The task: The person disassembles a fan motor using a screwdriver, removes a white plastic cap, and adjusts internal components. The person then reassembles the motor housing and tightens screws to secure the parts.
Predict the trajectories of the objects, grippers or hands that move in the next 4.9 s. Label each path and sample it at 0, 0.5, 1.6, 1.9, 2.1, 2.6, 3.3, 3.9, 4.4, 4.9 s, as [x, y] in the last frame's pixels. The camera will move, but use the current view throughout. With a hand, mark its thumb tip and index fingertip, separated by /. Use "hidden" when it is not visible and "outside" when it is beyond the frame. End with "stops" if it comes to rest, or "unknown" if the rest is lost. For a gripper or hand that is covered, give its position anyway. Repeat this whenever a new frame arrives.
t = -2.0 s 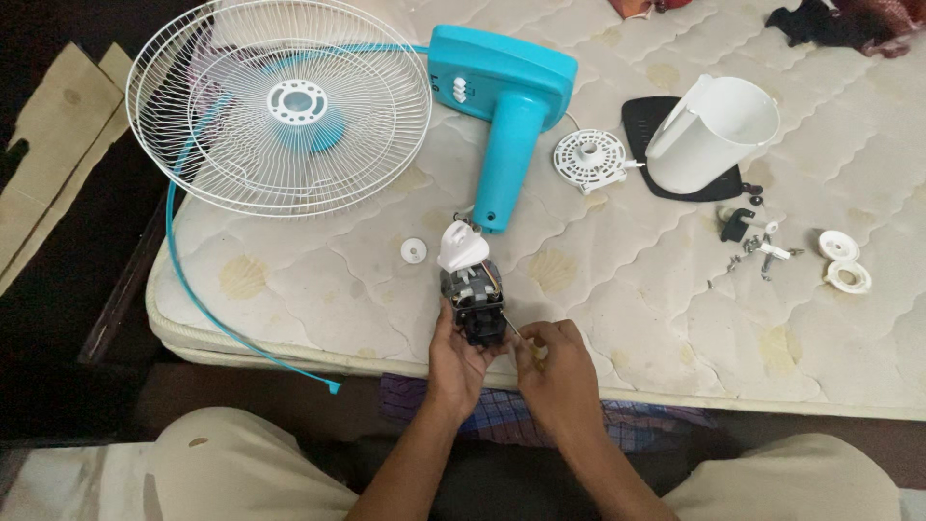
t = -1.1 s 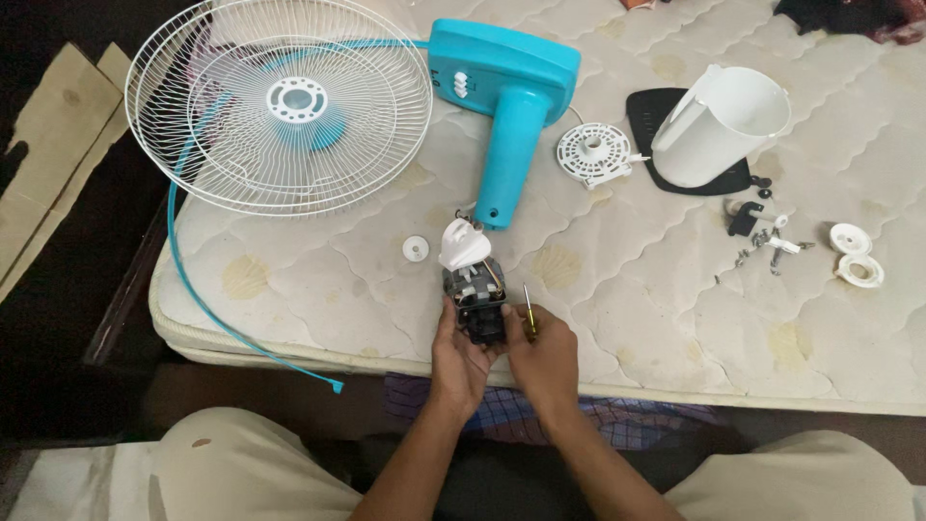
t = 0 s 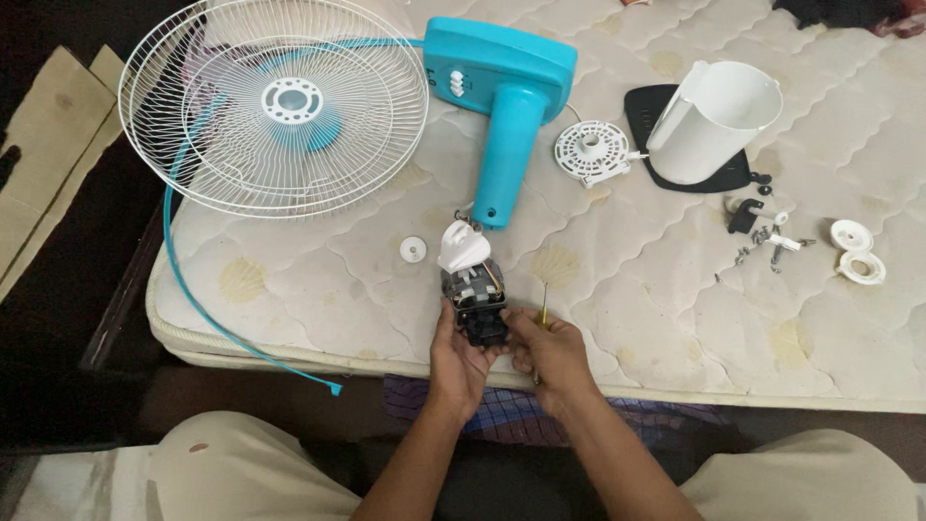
fan motor with white bracket and black gearbox: [473, 287] [473, 287] [473, 288] [477, 286] [482, 284] [491, 290] [485, 293] [495, 297] stops
yellow-handled screwdriver: [544, 317] [540, 319] [537, 316] [547, 315] [553, 315] [567, 320] [590, 317] [746, 275] [733, 283] [737, 285]
left hand: [442, 301]/[482, 298] [442, 301]/[486, 300] [442, 301]/[485, 298] [445, 300]/[490, 300] [459, 300]/[495, 302] [494, 315]/[478, 320] [506, 333]/[526, 363] [688, 303]/[665, 287] [745, 295]/[724, 277] [711, 311]/[685, 272]
right hand: [511, 315]/[507, 317] [517, 314]/[512, 323] [516, 314]/[519, 312] [519, 320]/[521, 320] [524, 317]/[531, 312] [546, 317]/[545, 311] [562, 313]/[562, 307] [721, 269]/[726, 260] [721, 281]/[726, 274] [715, 279]/[720, 272]

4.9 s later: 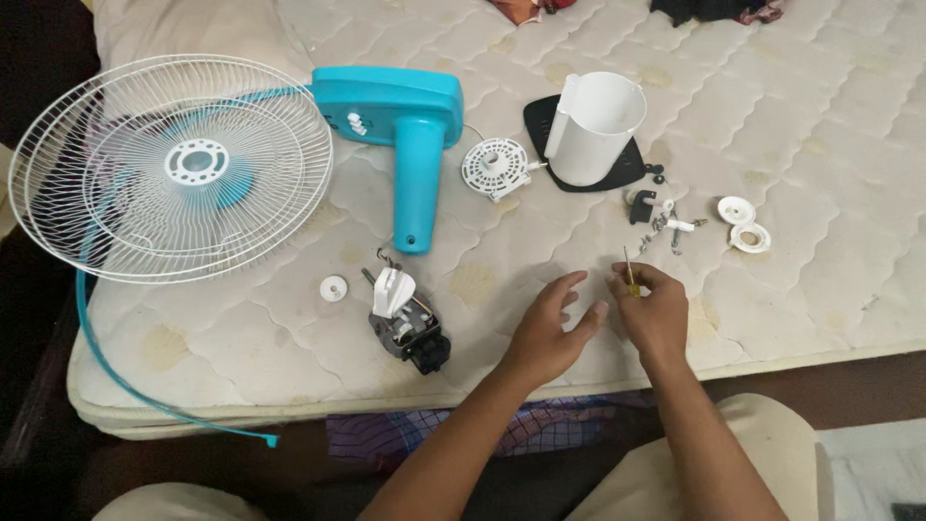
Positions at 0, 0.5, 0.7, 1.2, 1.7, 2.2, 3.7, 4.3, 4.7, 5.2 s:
yellow-handled screwdriver: [632, 281] [557, 311] [519, 331] [504, 386] [477, 386] [478, 379] [464, 380] [473, 379] [468, 376] [600, 310]
left hand: [603, 311]/[582, 276] [424, 351]/[413, 332] [398, 373]/[392, 362] [407, 393]/[418, 380] [381, 376]/[412, 364] [379, 371]/[403, 357] [377, 366]/[407, 355] [366, 378]/[386, 374] [396, 373]/[408, 385] [402, 367]/[426, 390]
right hand: [612, 277]/[617, 270] [531, 317]/[529, 306] [495, 343]/[489, 329] [482, 404]/[477, 381] [457, 388]/[456, 370] [453, 382]/[461, 347] [442, 398]/[444, 355] [453, 387]/[450, 362] [449, 385]/[446, 366] [579, 307]/[582, 302]

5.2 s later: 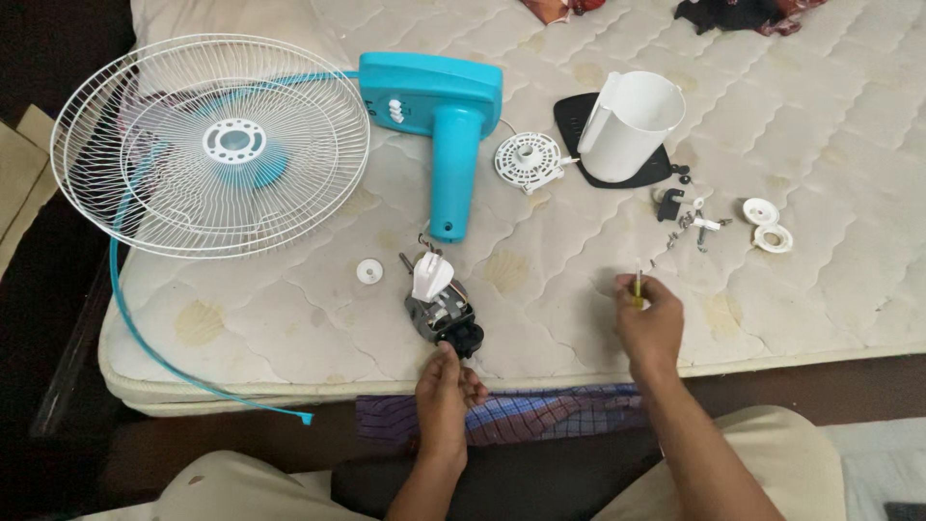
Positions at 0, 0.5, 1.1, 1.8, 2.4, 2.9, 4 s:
yellow-handled screwdriver: [638, 294] [654, 278] [642, 297] [516, 330] [511, 323] stops
left hand: [444, 344]/[466, 367] [433, 344]/[453, 354] [442, 342]/[465, 354] stops
right hand: [618, 290]/[620, 286] [636, 278]/[642, 275] [622, 291]/[620, 287] [485, 336]/[488, 331] [482, 328]/[482, 324] stops

